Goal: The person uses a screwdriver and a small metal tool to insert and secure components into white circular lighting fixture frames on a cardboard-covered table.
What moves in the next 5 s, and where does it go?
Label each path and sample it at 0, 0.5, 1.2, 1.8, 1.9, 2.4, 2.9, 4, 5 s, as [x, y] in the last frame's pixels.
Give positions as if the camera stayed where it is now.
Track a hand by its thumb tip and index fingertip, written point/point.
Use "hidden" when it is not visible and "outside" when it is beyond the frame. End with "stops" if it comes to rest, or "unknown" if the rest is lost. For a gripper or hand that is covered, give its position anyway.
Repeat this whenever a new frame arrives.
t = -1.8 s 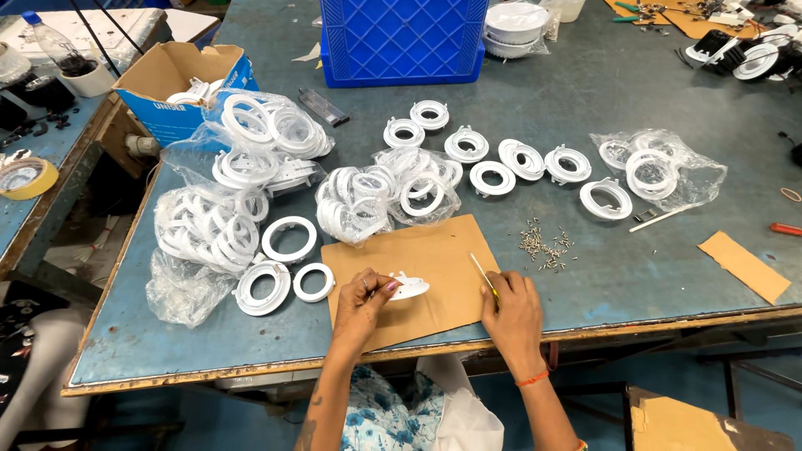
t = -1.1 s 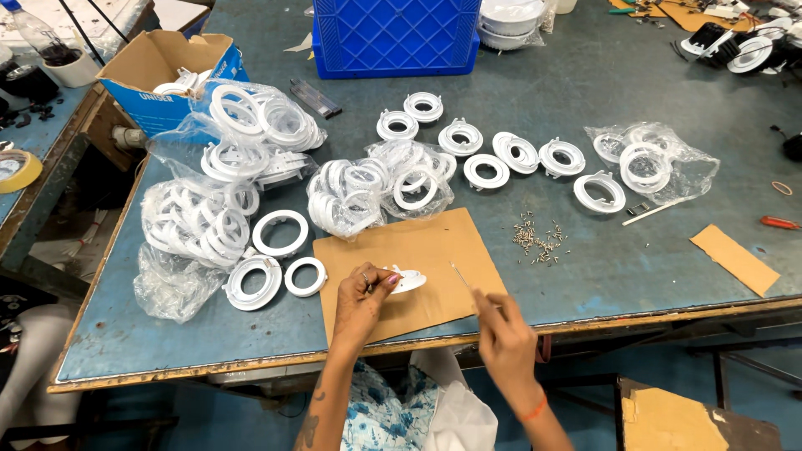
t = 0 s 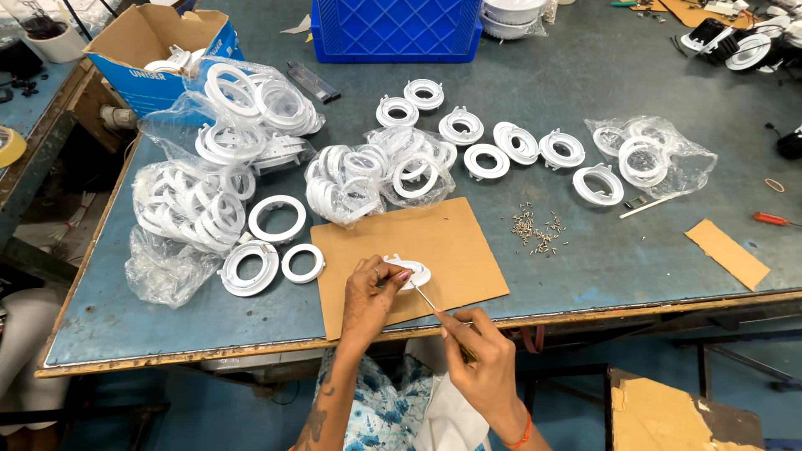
white circular light fixture frame: [406, 273] [407, 274] [396, 275] stops
yellow-handled screwdriver: [446, 321] [449, 320] [461, 331] [465, 343] [464, 344] [462, 351] [466, 352] [450, 327] [441, 325]
left hand: [408, 276]/[407, 271] [411, 278]/[410, 273] [401, 293]/[405, 287] [417, 322]/[410, 305] [418, 322]/[413, 310] [414, 328]/[417, 324] [401, 309]/[402, 287] [402, 281]/[402, 278] [405, 282]/[403, 278]
right hand: [448, 330]/[439, 308] [453, 331]/[442, 308] [460, 336]/[451, 317] [461, 348]/[452, 330] [461, 351]/[451, 333] [463, 357]/[451, 338] [469, 359]/[458, 342] [450, 332]/[441, 313] [442, 329]/[431, 311]

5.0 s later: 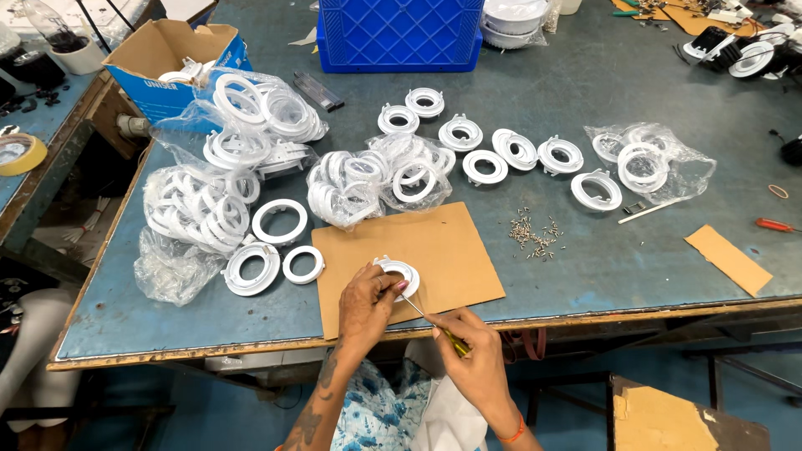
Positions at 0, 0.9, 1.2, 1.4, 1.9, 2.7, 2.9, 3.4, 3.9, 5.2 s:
yellow-handled screwdriver: [437, 327] [439, 344] [443, 350] [449, 354] [439, 357] [437, 354] [443, 353] stops
left hand: [404, 284]/[402, 280] [409, 296]/[407, 295] [411, 301]/[410, 299] [413, 309]/[412, 304] [412, 317]/[416, 304] [400, 321]/[414, 304] stops
right hand: [438, 330]/[427, 312] [435, 355]/[433, 333] [444, 349]/[436, 333] [452, 355]/[446, 343] [437, 363]/[440, 346] [441, 366]/[443, 362] [441, 361]/[443, 358] [450, 365]/[443, 364] [444, 360]/[444, 355] [456, 357]/[446, 363]

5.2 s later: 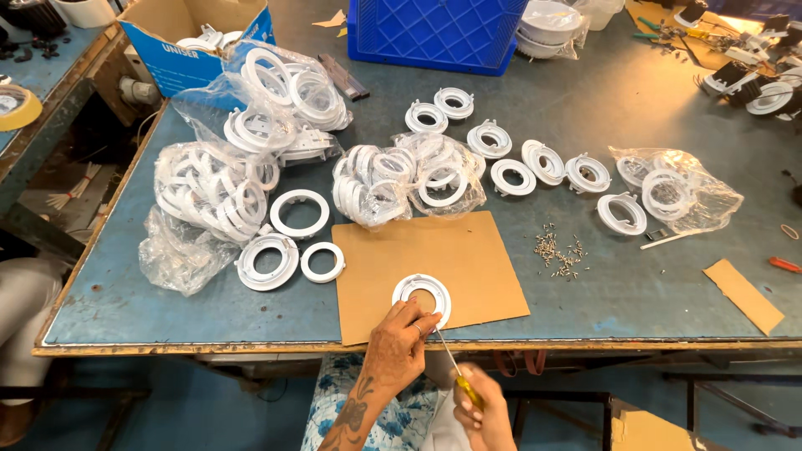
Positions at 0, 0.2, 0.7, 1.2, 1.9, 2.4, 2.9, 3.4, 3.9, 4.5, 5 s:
right hand: [470, 371]/[459, 376] [468, 375]/[468, 366] [464, 367]/[449, 373] [463, 372]/[464, 362] [458, 374]/[462, 360] [463, 373]/[453, 368] [450, 372]/[453, 359] [455, 372]/[464, 358] [454, 374]/[456, 358] [447, 378]/[437, 372] [458, 373]/[460, 359]

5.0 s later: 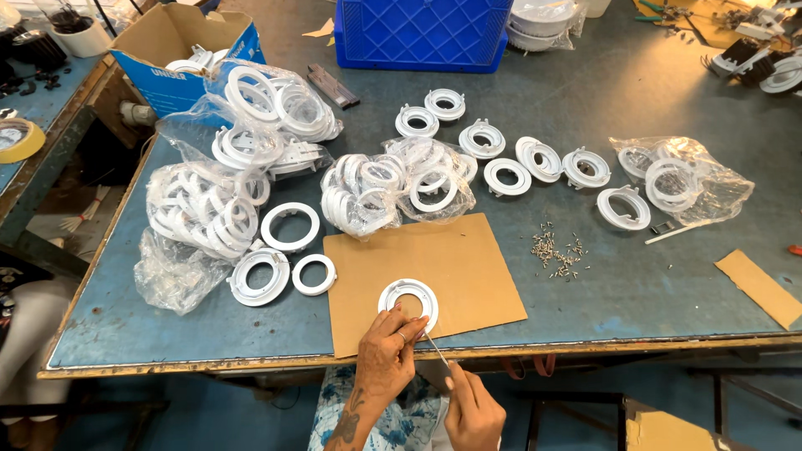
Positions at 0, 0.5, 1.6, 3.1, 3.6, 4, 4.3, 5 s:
yellow-handled screwdriver: [451, 372] [450, 374] [447, 373] [460, 367] [464, 358] [463, 360] [462, 363] [459, 369]
left hand: [416, 333]/[427, 317] [416, 334]/[428, 317] [413, 333]/[427, 317] [416, 337]/[428, 312] [423, 334]/[432, 317] [434, 322]/[434, 312] [436, 325]/[437, 314] [415, 335]/[424, 316]
right hand: [453, 380]/[455, 366] [454, 378]/[449, 369] [450, 376]/[441, 372] [461, 373]/[464, 361] [464, 349]/[462, 348] [395, 329]/[396, 329] [399, 334]/[400, 333] [458, 376]/[462, 367]

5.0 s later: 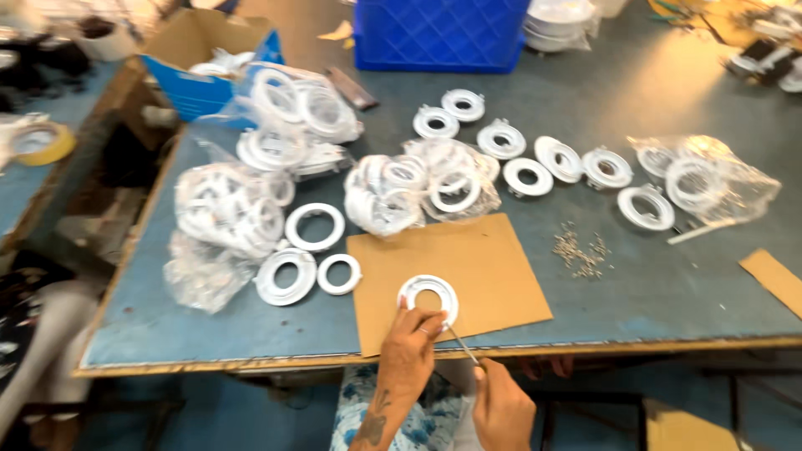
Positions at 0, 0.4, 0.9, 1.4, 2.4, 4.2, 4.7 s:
white circular light fixture frame: [427, 302] [431, 293] [428, 304] [428, 298] [426, 298] [412, 287] [412, 287]
left hand: [437, 331]/[446, 312] [433, 325]/[448, 304] [434, 332]/[446, 314] [433, 326]/[446, 308] [431, 328]/[444, 308] [211, 335]/[206, 318] outside
right hand: [478, 371]/[482, 363] [482, 359]/[474, 378] [474, 373]/[477, 370] [474, 368]/[469, 379] [476, 365]/[475, 359] unknown

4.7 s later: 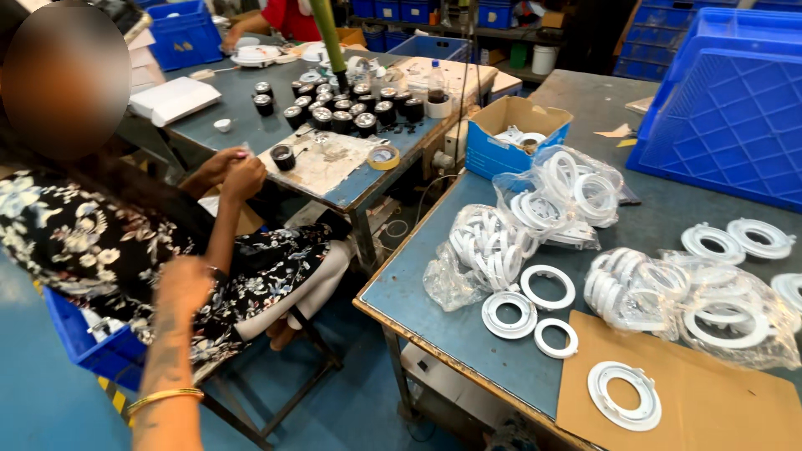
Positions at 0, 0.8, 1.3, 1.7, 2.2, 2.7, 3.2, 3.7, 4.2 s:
white circular light fixture frame: [624, 395] [628, 393] [629, 397] [646, 428] [626, 418] stops
left hand: [209, 275]/[210, 274] [617, 411]/[605, 369] [639, 438]/[653, 394] outside/[670, 423] outside/[648, 439] outside/[661, 441] outside/[663, 444] outside/[660, 442] [632, 445]/[656, 441]

